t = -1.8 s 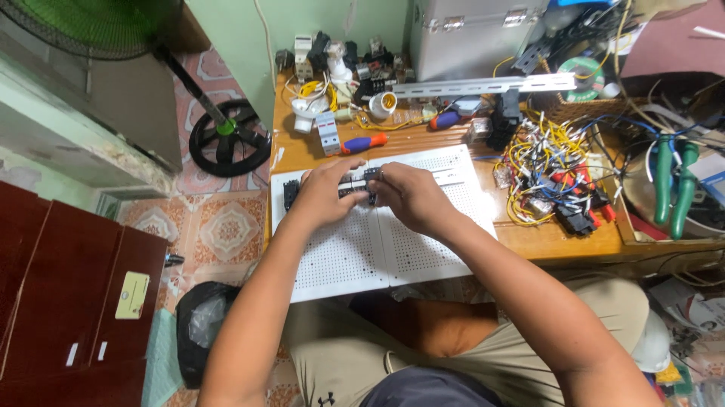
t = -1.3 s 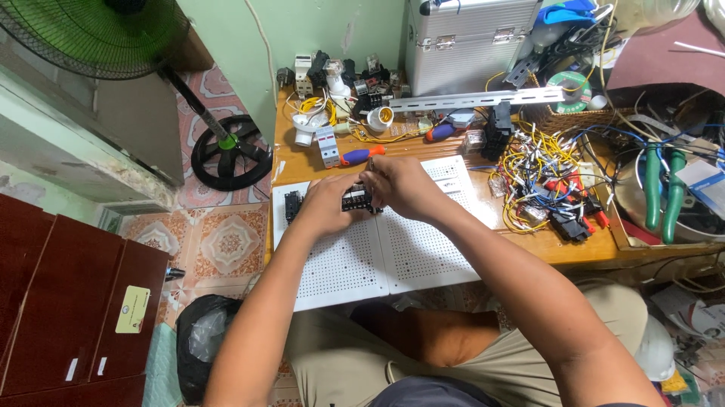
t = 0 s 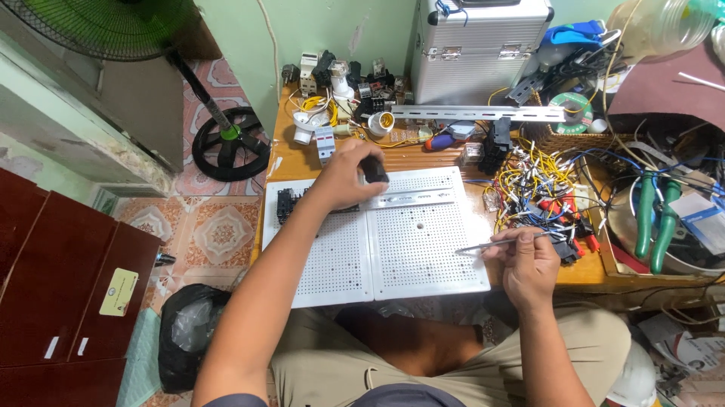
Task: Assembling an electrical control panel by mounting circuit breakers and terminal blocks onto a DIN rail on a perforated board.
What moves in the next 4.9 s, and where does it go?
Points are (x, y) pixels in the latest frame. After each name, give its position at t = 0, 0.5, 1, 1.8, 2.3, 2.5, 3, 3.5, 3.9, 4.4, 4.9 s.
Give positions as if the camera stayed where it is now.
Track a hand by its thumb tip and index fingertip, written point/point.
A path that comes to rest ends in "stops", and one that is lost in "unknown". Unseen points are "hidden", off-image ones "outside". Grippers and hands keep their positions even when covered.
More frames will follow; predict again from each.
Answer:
thin metal screwdriver: (489, 244) (493, 244) (493, 245) (378, 216) (355, 204) (353, 203) (350, 191) (348, 179) (360, 172) hidden hidden
black relay socket: (373, 171) (426, 150) (433, 150) (416, 153) stops
small black terminal block: (350, 204) (350, 204) (350, 204) (350, 204) (350, 204) (350, 204) (350, 204) (350, 204) (350, 204) (357, 188) (396, 159)
left hand: (382, 189)/(384, 161) (437, 165)/(421, 146) (433, 164)/(428, 142) (348, 195)/(350, 187) (343, 196)/(349, 190) (344, 196)/(350, 190) (342, 196)/(342, 197) (340, 204)/(346, 191) (343, 207)/(350, 186) (338, 210)/(349, 175) (337, 210)/(347, 174)
right hand: (531, 232)/(512, 237) (531, 234)/(511, 237) (531, 233)/(510, 238) (376, 215)/(376, 216) (375, 195)/(374, 199) (370, 198)/(372, 203) (337, 199)/(334, 195) (342, 175)/(344, 178) (345, 147)/(352, 158) (358, 196)/(354, 183) (400, 163)/(402, 149)

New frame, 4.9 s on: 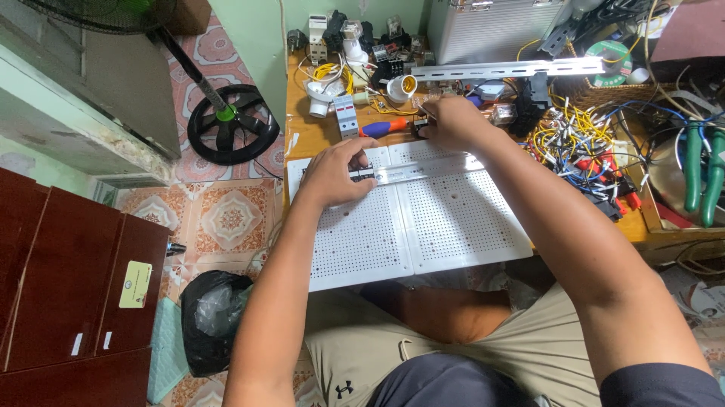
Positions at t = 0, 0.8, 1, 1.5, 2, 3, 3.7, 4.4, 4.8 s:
clear plastic terminal cover: hidden hidden hidden hidden (443, 97) (417, 120) (417, 120) (412, 125) (418, 114)
left hand: (371, 184)/(377, 145) (372, 182)/(379, 153) (373, 182)/(379, 152) (370, 183)/(380, 153) (379, 171)/(379, 143) (411, 135)/(415, 99) (411, 135)/(411, 99) (408, 140)/(415, 116) (414, 133)/(422, 104)
right hand: (428, 129)/(428, 114) (419, 102)/(424, 98) (424, 95)/(431, 99) (423, 99)/(423, 92) (452, 86)/(441, 86) (425, 132)/(418, 113) (429, 128)/(420, 113) (431, 140)/(422, 130) (442, 105)/(443, 111)

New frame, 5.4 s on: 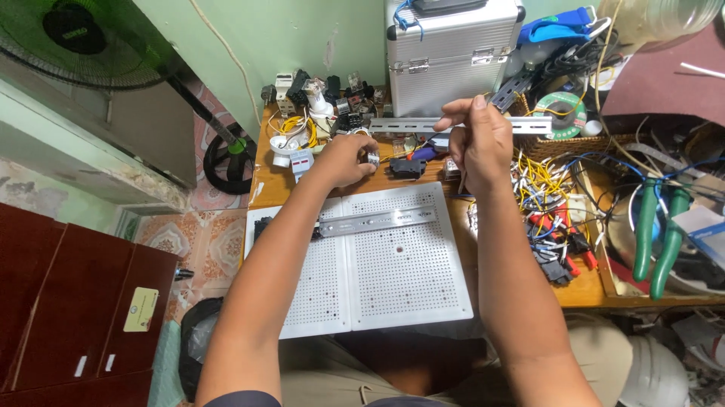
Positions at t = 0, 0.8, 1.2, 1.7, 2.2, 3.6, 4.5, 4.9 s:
thin metal screwdriver: hidden hidden hidden hidden (392, 188) (372, 190) stops
clear plastic terminal cover: hidden hidden hidden (370, 151) (349, 204) (308, 226) stops
left hand: (372, 169)/(376, 152) (394, 142)/(393, 140) (395, 143)/(395, 144) (359, 152)/(363, 141) (358, 216)/(354, 179) (315, 238)/(315, 214) (319, 238)/(315, 214) (368, 121)/(368, 115)
right hand: (481, 98)/(449, 107) (470, 103)/(439, 115) (452, 110)/(426, 123) (436, 116)/(414, 129) (358, 198)/(355, 188) (352, 206)/(355, 194) (357, 207)/(355, 201) (365, 208)/(361, 200)

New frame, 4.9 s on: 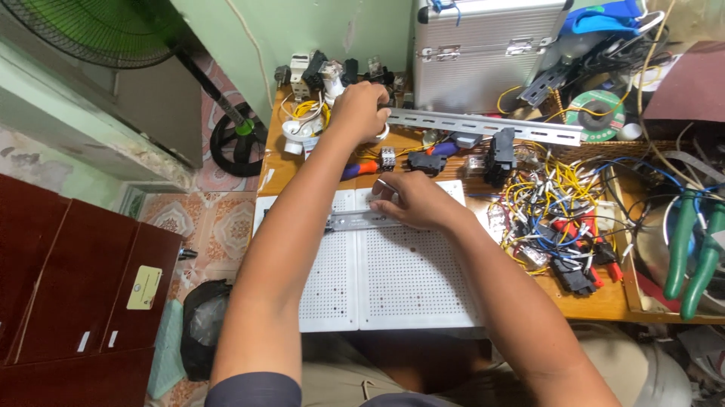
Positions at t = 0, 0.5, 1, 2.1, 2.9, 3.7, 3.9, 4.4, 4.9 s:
thin metal screwdriver: (387, 187) (383, 186) (389, 184) (393, 185) (392, 185) (393, 185) (376, 197) (321, 238) (308, 240)
clear plastic terminal cover: hidden hidden (372, 107) (313, 220) stops
left hand: (385, 110)/(385, 103) (375, 100)/(385, 101) (360, 97)/(373, 92) (310, 226)/(312, 203) (312, 227)/(306, 220) (312, 229)/(312, 225) (313, 229)/(311, 227) (322, 225)/(319, 214) (323, 223)/(320, 216)
right hand: (378, 203)/(374, 194) (375, 208)/(378, 195) (378, 204)/(379, 193) (377, 203)/(377, 190) (375, 203)/(374, 189) (377, 201)/(376, 187) (373, 172)/(375, 188) (319, 229)/(329, 239) (307, 257)/(317, 251)

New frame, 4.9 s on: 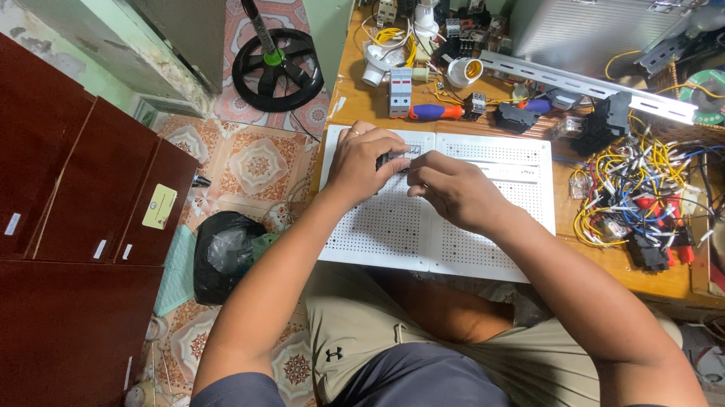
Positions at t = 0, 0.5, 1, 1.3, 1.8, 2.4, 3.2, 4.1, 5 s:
thin metal screwdriver: (408, 171) (412, 166) (417, 161) (417, 159) (420, 155) (416, 156) (555, 115) (540, 130) (537, 132)
small black terminal block: (411, 155) (411, 155) (411, 155) (411, 155) (411, 155) (411, 155) (415, 149) (469, 94) (479, 107)
clear plastic terminal cover: (413, 150) (413, 150) (413, 150) (413, 150) (413, 150) (413, 150) (418, 144) (473, 91) (482, 104)
left hand: (409, 159)/(405, 151) (410, 159)/(405, 152) (412, 159)/(408, 150) (413, 161)/(409, 149) (413, 163)/(411, 146) (408, 165)/(410, 145) (412, 165)/(413, 137) (465, 106)/(473, 82) (475, 126)/(483, 95)
right hand: (406, 188)/(413, 184) (413, 180)/(420, 188) (416, 144)/(417, 163) (413, 143)/(416, 161) (415, 147)/(421, 161) (414, 141)/(415, 152) (618, 81)/(580, 97) (589, 90)/(557, 108) (577, 92)/(547, 112)

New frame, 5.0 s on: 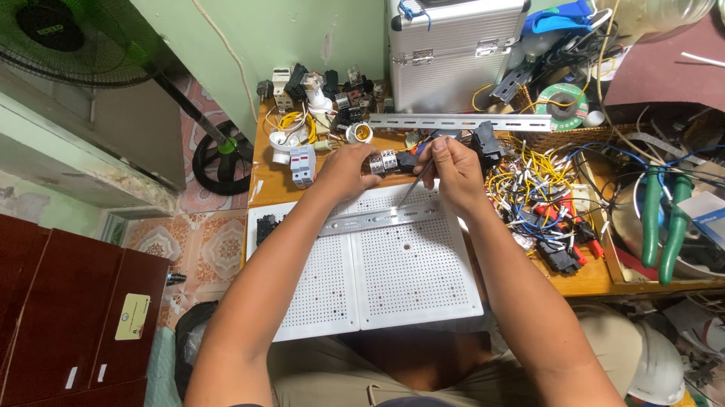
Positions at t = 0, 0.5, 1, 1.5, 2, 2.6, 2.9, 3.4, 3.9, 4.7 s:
thin metal screwdriver: (419, 179) (418, 180) (419, 179) (407, 180) (370, 192) (326, 207) (304, 215) (368, 189) (432, 171) (442, 168)
small black terminal block: (304, 228) (304, 228) (304, 228) (304, 228) (304, 228) (304, 228) (304, 228) (305, 228) (308, 221) (393, 165)
clear plastic terminal cover: (303, 225) (303, 225) (303, 225) (303, 225) (303, 225) (303, 225) (303, 225) (304, 225) (308, 217) (393, 163)
left hand: (376, 181)/(377, 153) (376, 183)/(380, 164) (379, 167)/(375, 145) (326, 194)/(329, 178) (304, 237)/(303, 214) (302, 240)/(303, 214) (306, 241)/(305, 213) (303, 238)/(305, 212) (314, 229)/(311, 208) (393, 175)/(401, 151)
right hand: (437, 139)/(422, 159) (437, 138)/(422, 159) (437, 138)/(421, 159) (434, 141)/(415, 164) (306, 238)/(309, 241) (296, 227)/(304, 231) (295, 193)/(303, 208) (400, 147)/(380, 167) (467, 136)/(447, 150) (481, 132)/(456, 147)

